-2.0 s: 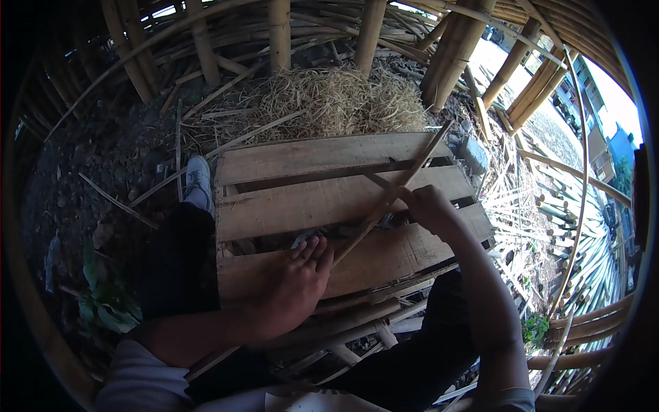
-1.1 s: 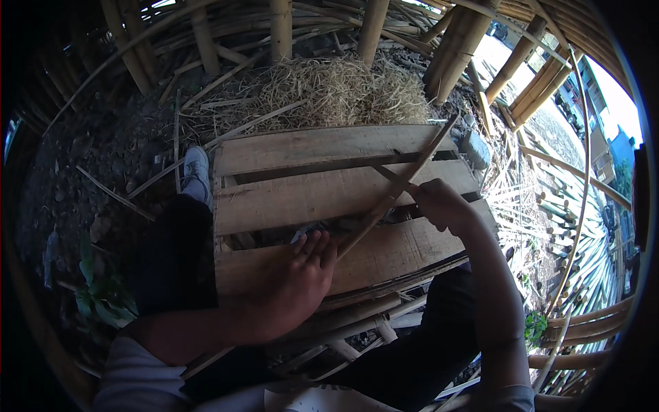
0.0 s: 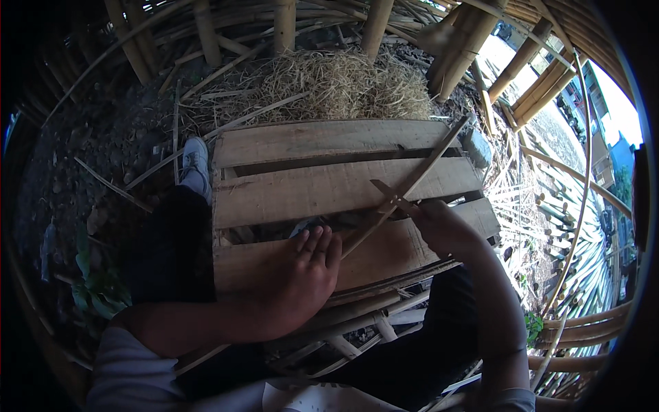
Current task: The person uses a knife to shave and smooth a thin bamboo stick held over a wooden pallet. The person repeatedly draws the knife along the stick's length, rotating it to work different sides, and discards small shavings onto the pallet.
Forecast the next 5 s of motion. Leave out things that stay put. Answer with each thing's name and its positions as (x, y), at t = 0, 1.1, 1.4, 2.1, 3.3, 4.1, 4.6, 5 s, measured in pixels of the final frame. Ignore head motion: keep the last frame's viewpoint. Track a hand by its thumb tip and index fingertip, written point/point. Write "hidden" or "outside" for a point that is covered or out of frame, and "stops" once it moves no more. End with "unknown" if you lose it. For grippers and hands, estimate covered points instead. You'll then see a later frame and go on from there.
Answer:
knife with pink handle: (403, 204) (443, 187) (408, 208) (407, 206) (402, 201) (395, 207) (454, 140) (476, 154)
right hand: (415, 201)/(422, 226) (434, 195)/(433, 221) (423, 204)/(427, 230) (416, 207)/(421, 232) (395, 212)/(403, 209) (376, 226)/(377, 230) (427, 167)/(428, 178) (478, 152)/(466, 164)

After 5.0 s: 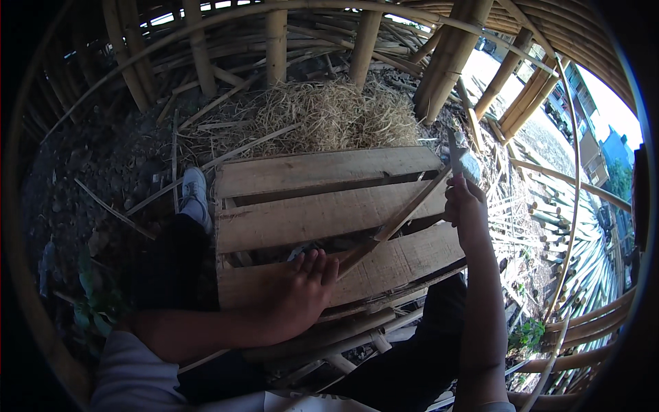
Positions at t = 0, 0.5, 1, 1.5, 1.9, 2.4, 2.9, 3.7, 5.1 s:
thin bamboo stick: (358, 255) (357, 258) (360, 255) (349, 243) (358, 242) (353, 244) (344, 243) stops
knife with pink handle: (457, 174) (393, 203) (409, 160) (387, 201) (406, 186) (405, 196) (397, 188) (391, 194) (378, 210)
left hand: (324, 288)/(329, 258) (327, 291)/(327, 261) (329, 290)/(330, 262) (316, 278)/(323, 252) (337, 275)/(338, 279) (322, 279)/(324, 309) (312, 280)/(311, 311) (311, 279)/(311, 311) (314, 275)/(310, 305)
right hand: (459, 172)/(449, 184) (387, 219)/(389, 224) (405, 166)/(393, 169) (371, 198)/(383, 226) (389, 195)/(388, 208) (409, 196)/(415, 213) (392, 191)/(406, 217) (382, 197)/(399, 232) (387, 207)/(391, 219)

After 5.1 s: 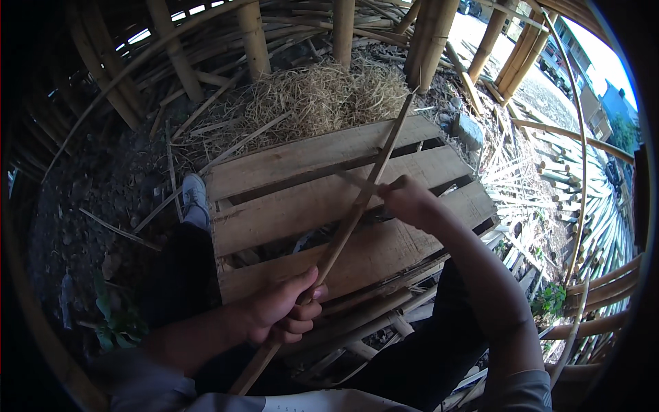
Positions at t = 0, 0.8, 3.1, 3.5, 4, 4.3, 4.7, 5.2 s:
thin bamboo stick: (344, 232) (341, 233) (348, 242) (348, 242) (352, 239) (346, 243) (369, 241) (378, 223)
knife with pink handle: (376, 190) (375, 192) (394, 184) (393, 185) (396, 187) (371, 195) (433, 153) (473, 154)
left hand: (314, 267)/(313, 299) (311, 268)/(311, 301) (326, 292)/(332, 304) (338, 306)/(327, 307) (337, 300)/(329, 305) (332, 288)/(334, 298) (323, 279)/(340, 283) (299, 297)/(322, 267)
right hand: (385, 185)/(392, 197) (383, 179)/(391, 195) (396, 178)/(411, 205) (395, 181)/(410, 205) (395, 180)/(408, 202) (362, 197)/(371, 223) (421, 152)/(427, 172) (460, 146)/(467, 166)

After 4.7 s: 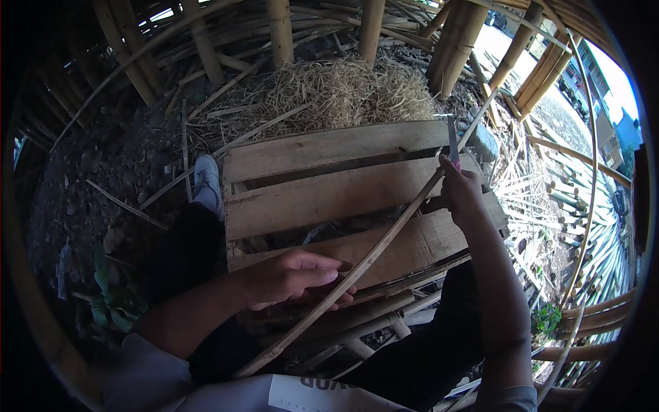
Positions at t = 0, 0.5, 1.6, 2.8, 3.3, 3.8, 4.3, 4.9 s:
thin bamboo stick: (386, 239) (396, 222) (347, 214) (346, 223) stops
knife with pink handle: (455, 160) (492, 165) (434, 175) (445, 206) (439, 194) (436, 199) (442, 184) (442, 177)
left hand: (339, 271)/(354, 278) (312, 288)/(337, 260) (334, 226)/(336, 213) (322, 235)/(307, 230) (328, 242)/(301, 246) (332, 245)/(305, 247) (326, 244)/(300, 246) (326, 244)/(300, 247)
right hand: (443, 157)/(447, 177) (480, 156)/(485, 176) (433, 174)/(438, 194) (446, 203)/(451, 221) (440, 197)/(439, 213) (437, 195)/(439, 219) (423, 195)/(440, 203) (432, 184)/(436, 200)

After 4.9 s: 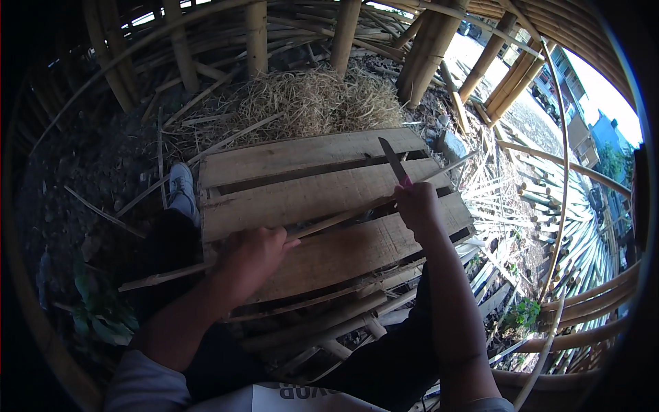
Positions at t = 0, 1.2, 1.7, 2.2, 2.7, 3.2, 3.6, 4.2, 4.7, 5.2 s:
knife with pink handle: (405, 180) (411, 179) (409, 182) (398, 197) (396, 199) (402, 190) (416, 185) (459, 173) (395, 199) (394, 200)
right hand: (395, 187)/(400, 202) (394, 190)/(395, 197) (393, 192)/(396, 199) (404, 193)/(406, 220) (409, 189)/(414, 216) (412, 180)/(411, 205) (406, 189)/(407, 211) (427, 177)/(427, 198) (400, 199)/(401, 226) (398, 213)/(399, 219)

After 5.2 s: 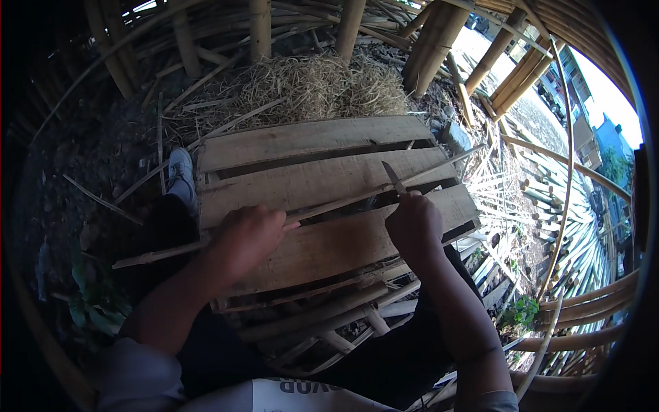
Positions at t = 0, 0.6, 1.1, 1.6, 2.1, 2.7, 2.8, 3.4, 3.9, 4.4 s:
knife with pink handle: (401, 190) (409, 174) (400, 187) (459, 170) (399, 189) (393, 193) stops
right hand: (403, 202)/(405, 209) (410, 173)/(413, 198) (412, 174)/(416, 201) (441, 171)/(439, 187) (414, 183)/(415, 201) (399, 189)/(400, 211) (407, 183)/(407, 204) (401, 188)/(401, 206) (396, 189)/(397, 208) (401, 186)/(403, 204)

